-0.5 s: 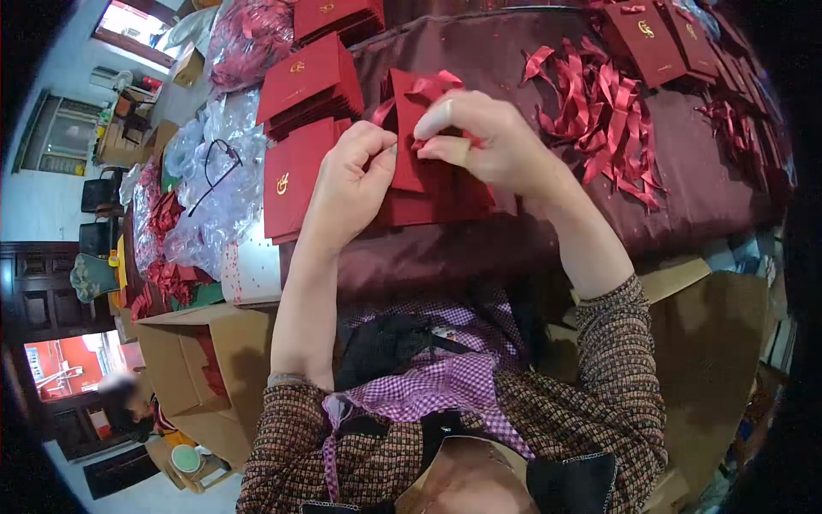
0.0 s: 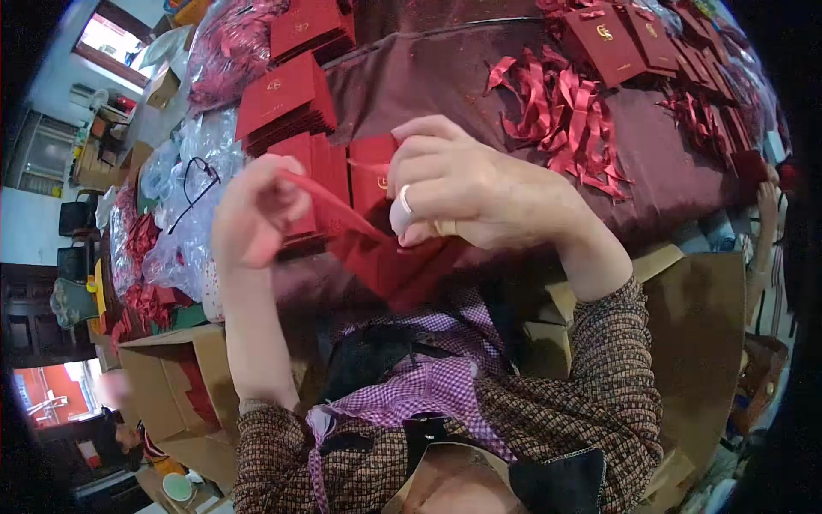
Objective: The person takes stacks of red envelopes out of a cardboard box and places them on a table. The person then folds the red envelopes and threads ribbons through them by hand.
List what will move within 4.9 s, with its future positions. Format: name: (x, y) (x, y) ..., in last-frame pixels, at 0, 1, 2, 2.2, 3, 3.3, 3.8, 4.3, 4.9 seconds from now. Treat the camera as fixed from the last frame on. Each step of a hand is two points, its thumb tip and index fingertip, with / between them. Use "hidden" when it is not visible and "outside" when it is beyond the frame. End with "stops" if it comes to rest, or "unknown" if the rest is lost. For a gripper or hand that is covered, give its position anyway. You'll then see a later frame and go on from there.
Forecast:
red paper envelope with gold logo: (396, 260) (405, 226) (386, 192) (393, 192) (398, 189) (402, 190) stops
red satin ribbon: (331, 204) (331, 164) (316, 151) (325, 147) (328, 142) (333, 140) (335, 140) (346, 143) (341, 146)
left hand: (271, 165)/(282, 177) (344, 191)/(344, 180) (345, 173)/(344, 161) (352, 171)/(351, 158) (362, 177)/(357, 153) (368, 176)/(362, 157) stops
right hand: (412, 240)/(416, 229) (443, 98)/(429, 82) (370, 163)/(373, 151) (378, 160)/(385, 151) (388, 165)/(398, 156) (390, 165)/(401, 157) (390, 164)/(401, 156) (395, 169)/(405, 161) (395, 168)/(404, 162)

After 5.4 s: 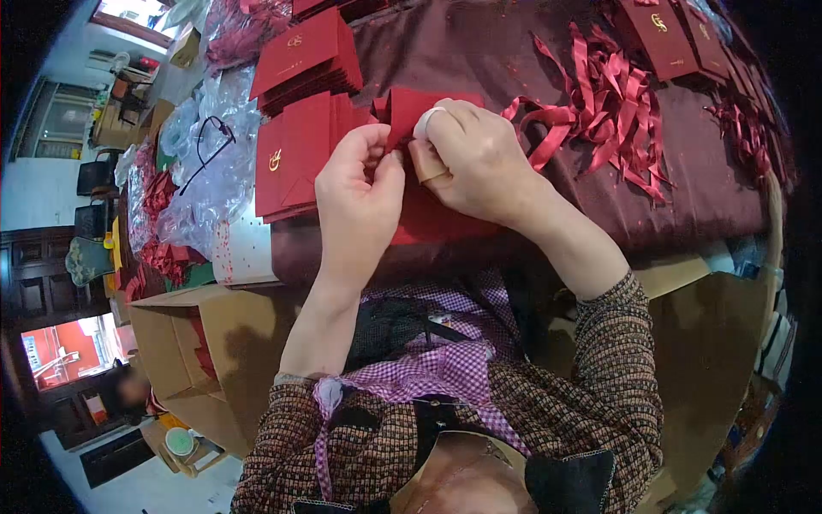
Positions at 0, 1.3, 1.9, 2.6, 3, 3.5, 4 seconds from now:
left hand: (394, 152)/(390, 133) (385, 163)/(385, 137) (385, 159)/(386, 137) (400, 159)/(397, 140) (391, 161)/(389, 142) (384, 172)/(386, 155) (393, 168)/(390, 151)

